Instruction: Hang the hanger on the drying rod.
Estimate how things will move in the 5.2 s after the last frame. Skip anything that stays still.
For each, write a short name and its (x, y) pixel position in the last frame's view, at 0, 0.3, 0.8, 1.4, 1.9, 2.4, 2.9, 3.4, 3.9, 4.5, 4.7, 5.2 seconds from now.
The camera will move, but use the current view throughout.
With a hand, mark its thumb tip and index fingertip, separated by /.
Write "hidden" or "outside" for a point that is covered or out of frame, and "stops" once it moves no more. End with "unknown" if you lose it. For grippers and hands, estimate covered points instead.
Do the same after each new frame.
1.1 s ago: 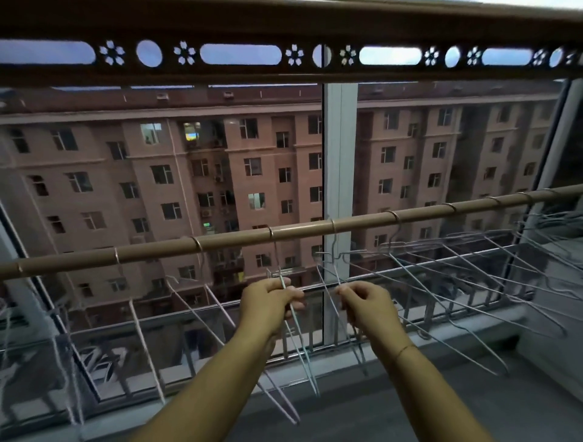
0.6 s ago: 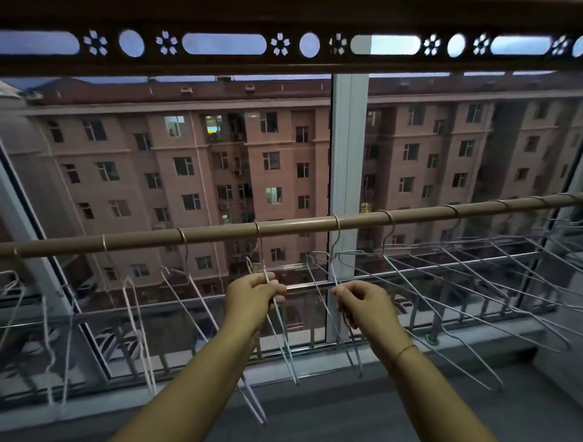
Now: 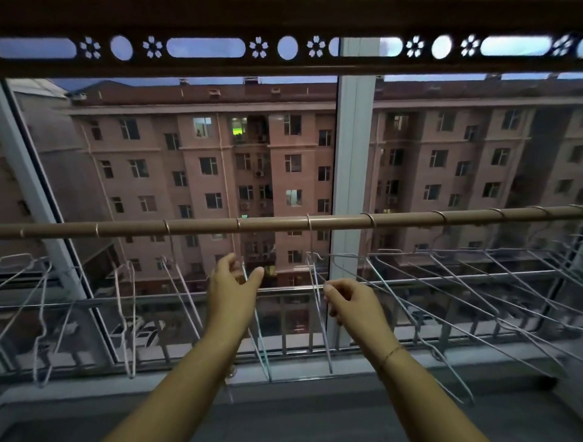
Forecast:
pale gray wire hanger: (322, 310) (359, 302) (359, 302) (359, 302) (359, 302) (359, 302) (359, 302) (359, 302) hidden hidden hidden hidden
lavender wire hanger: (469, 305) (469, 305) (469, 305) (469, 305) (519, 311) (546, 305) (569, 299) outside hidden hidden hidden hidden
dark gray wire hanger: hidden hidden (543, 292) (543, 292) (573, 289) outside outside outside hidden hidden hidden hidden
left hand: (259, 265)/(235, 250) (318, 258)/(309, 238) (465, 263)/(464, 254) (561, 262)/(541, 249) (556, 269)/(573, 271) (560, 267)/(574, 264) (558, 264)/(572, 264) outside/(538, 226) outside outside outside outside
right hand: (326, 284)/(318, 287) (375, 271)/(368, 265) (506, 277)/(498, 270) (582, 275)/(577, 267) outside outside outside outside outside outside outside outside

